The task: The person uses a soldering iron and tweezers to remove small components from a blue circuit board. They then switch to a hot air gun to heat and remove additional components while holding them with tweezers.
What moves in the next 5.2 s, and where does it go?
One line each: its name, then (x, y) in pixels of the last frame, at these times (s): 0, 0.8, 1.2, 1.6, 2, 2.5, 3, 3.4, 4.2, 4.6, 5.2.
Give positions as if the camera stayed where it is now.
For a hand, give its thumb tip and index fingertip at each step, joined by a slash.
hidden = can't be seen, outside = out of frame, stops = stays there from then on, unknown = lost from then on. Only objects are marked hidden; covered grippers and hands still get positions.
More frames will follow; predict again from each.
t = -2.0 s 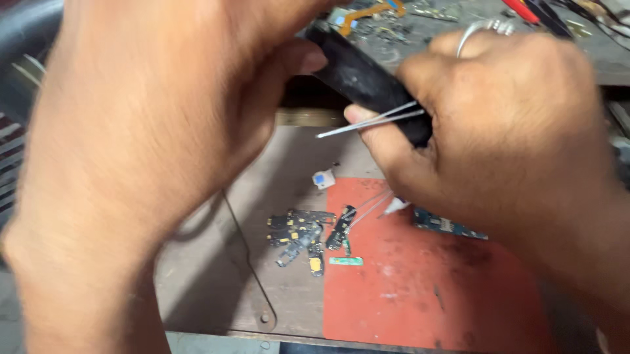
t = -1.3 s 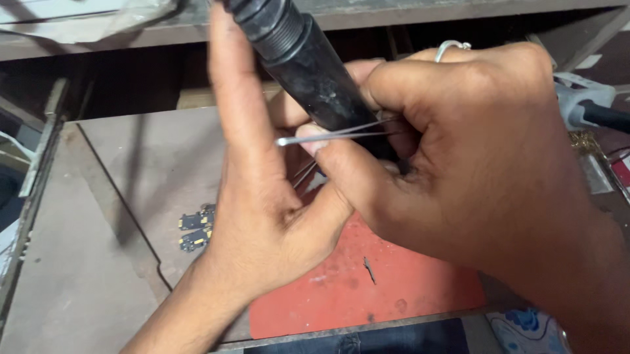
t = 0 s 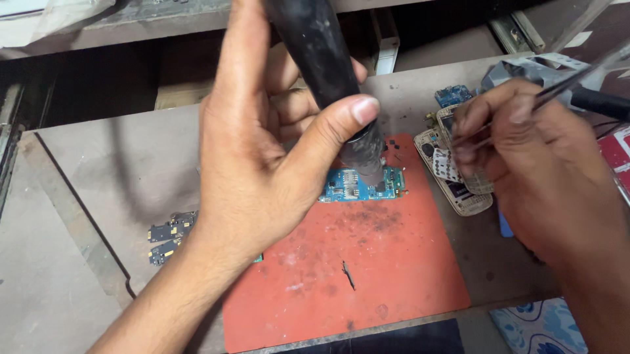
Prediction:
black hot air gun: (325, 64) (263, 45) (245, 47) (249, 56) (252, 60) (252, 60) (253, 61) (255, 63) (255, 64) (254, 66) (259, 60)
metal tweezers: (537, 103) (484, 118) (491, 84) (477, 86) (464, 94) (461, 96) (462, 95) (463, 94) (458, 100) (459, 100) (478, 108)
left hand: (361, 99)/outside (311, 75)/outside (298, 69)/outside (295, 76)/(173, 1) (296, 85)/(185, 1) (296, 85)/(190, 6) (297, 83)/(192, 2) (299, 88)/(203, 5) (297, 92)/(193, 11) (296, 94)/(207, 16) (301, 92)/(201, 10)
right hand: (518, 100)/(468, 130) (456, 136)/(448, 125) (456, 104)/(462, 87) (444, 105)/(451, 91) (439, 111)/(441, 94) (439, 114)/(439, 100) (441, 114)/(443, 97) (440, 112)/(444, 96) (438, 118)/(440, 102) (439, 117)/(443, 100) (446, 126)/(451, 107)

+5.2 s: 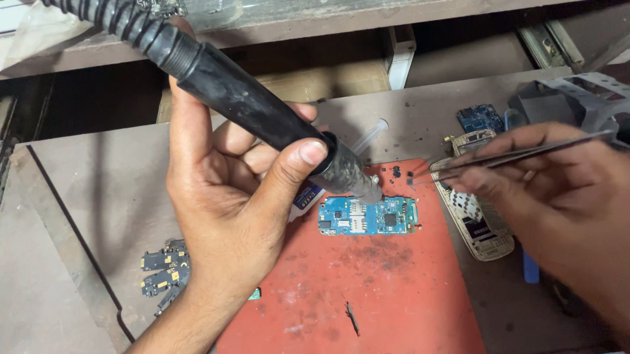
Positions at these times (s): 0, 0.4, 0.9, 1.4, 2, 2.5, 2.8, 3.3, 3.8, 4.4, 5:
black hot air gun: (261, 110) (257, 110) (272, 116) (276, 117) (271, 114) (256, 116) (258, 117) (261, 117) (263, 117) (269, 120) (273, 123)
metal tweezers: (512, 156) (489, 172) (494, 173) (500, 170) (498, 171) (487, 169) (485, 169) (490, 168) stops
tiny black chip: (409, 182) (399, 194) (401, 192) (405, 188) (403, 190) (396, 191) stops
left hand: (309, 148)/(194, 53) (310, 143)/(191, 47) (323, 154)/(189, 52) (328, 156)/(191, 51) (322, 147)/(195, 46) (305, 143)/(163, 60) (306, 141)/(162, 60) (308, 139)/(169, 58) (309, 142)/(165, 60) (313, 148)/(166, 63) (318, 152)/(179, 61)
right hand: (473, 173)/(479, 152) (459, 190)/(461, 166) (462, 190)/(466, 169) (466, 184)/(475, 164) (464, 187)/(470, 164) (454, 185)/(465, 163) (451, 185)/(463, 164) (453, 179)/(467, 161) (454, 184)/(463, 164) (451, 181)/(463, 163) (457, 184)/(468, 164)

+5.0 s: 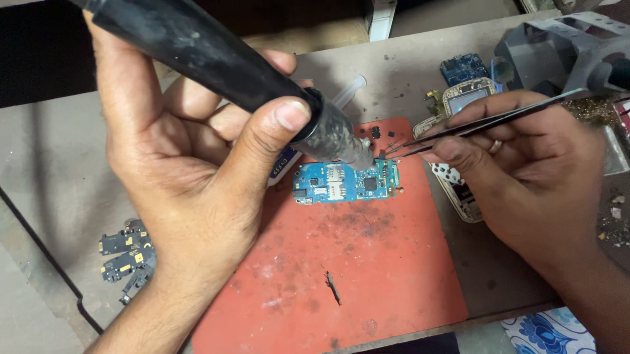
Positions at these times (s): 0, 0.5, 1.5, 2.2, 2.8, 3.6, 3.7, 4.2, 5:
black hot air gun: (234, 71) (223, 68) (229, 76) (231, 78) (226, 78) (233, 81) (230, 81) (224, 79) (206, 68)
metal tweezers: (482, 124) (484, 125) (483, 124) (481, 125) (481, 126) (480, 127) (481, 127) (481, 127) (475, 137)
left hand: (289, 103)/outside (282, 97)/outside (286, 108)/outside (286, 110)/outside (288, 109)/outside (291, 114)/(118, 3) (290, 111)/(111, 3) (284, 109)/(104, 0) (266, 92)/outside
right hand: (446, 141)/(456, 119) (445, 142)/(454, 117) (445, 142)/(457, 117) (446, 146)/(454, 119) (447, 147)/(455, 120) (446, 147)/(454, 120) (447, 147)/(455, 120) (449, 151)/(456, 125) (438, 158)/(445, 133)

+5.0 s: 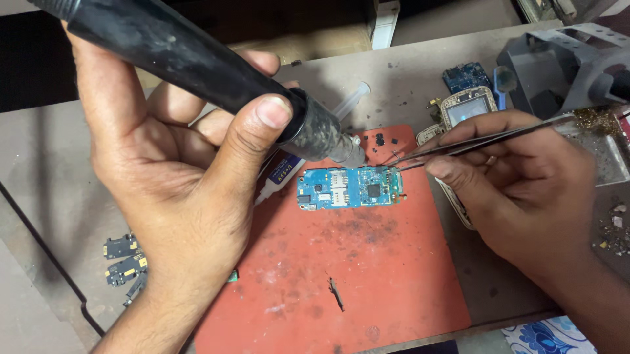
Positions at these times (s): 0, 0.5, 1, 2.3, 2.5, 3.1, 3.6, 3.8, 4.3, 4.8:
left hand: (273, 97)/outside (268, 101)/(83, 5) (270, 101)/(83, 3) (277, 101)/(100, 1) (276, 102)/(104, 1) (270, 99)/(92, 2) (270, 101)/(91, 2) (271, 100)/(87, 1) (272, 103)/(94, 2) (272, 103)/(93, 3)
right hand: (440, 163)/(448, 139) (436, 170)/(442, 144) (439, 170)/(443, 144) (439, 172)/(439, 144) (439, 172)/(440, 145) (441, 167)/(448, 149) (440, 170)/(444, 151) (439, 169)/(445, 146) stops

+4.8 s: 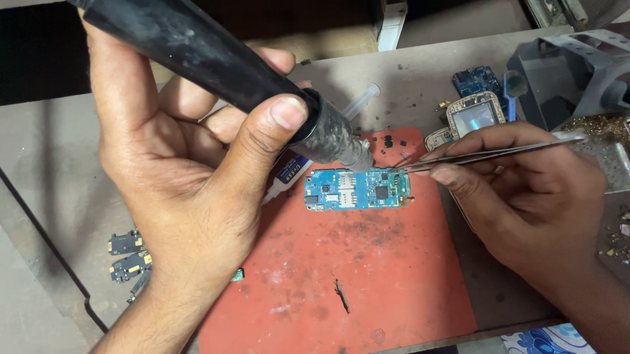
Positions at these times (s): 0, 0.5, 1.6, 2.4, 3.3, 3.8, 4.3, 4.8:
black hot air gun: (233, 73) (235, 75) (225, 71) (216, 69) (268, 69) (349, 41) (358, 33) (358, 38)
left hand: (283, 100)/outside (285, 103)/outside (279, 100)/outside (275, 94)/outside (337, 123)/(226, 2) (381, 72)/outside (394, 59)/outside (395, 67)/outside

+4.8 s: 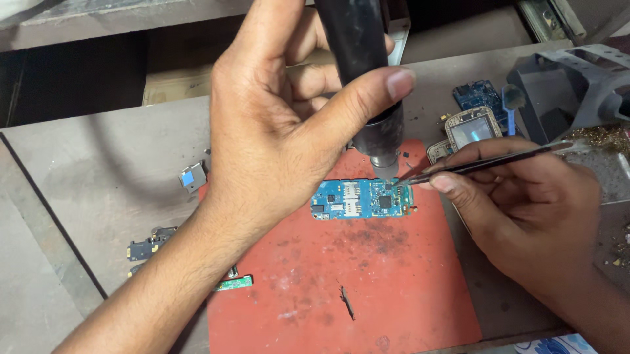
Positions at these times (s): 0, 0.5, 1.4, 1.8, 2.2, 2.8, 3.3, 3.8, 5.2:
left hand: (394, 80)/outside (395, 82)/outside (394, 86)/outside (395, 87)/outside (400, 90)/outside (398, 93)/outside (399, 91)/outside (399, 94)/outside (392, 95)/outside

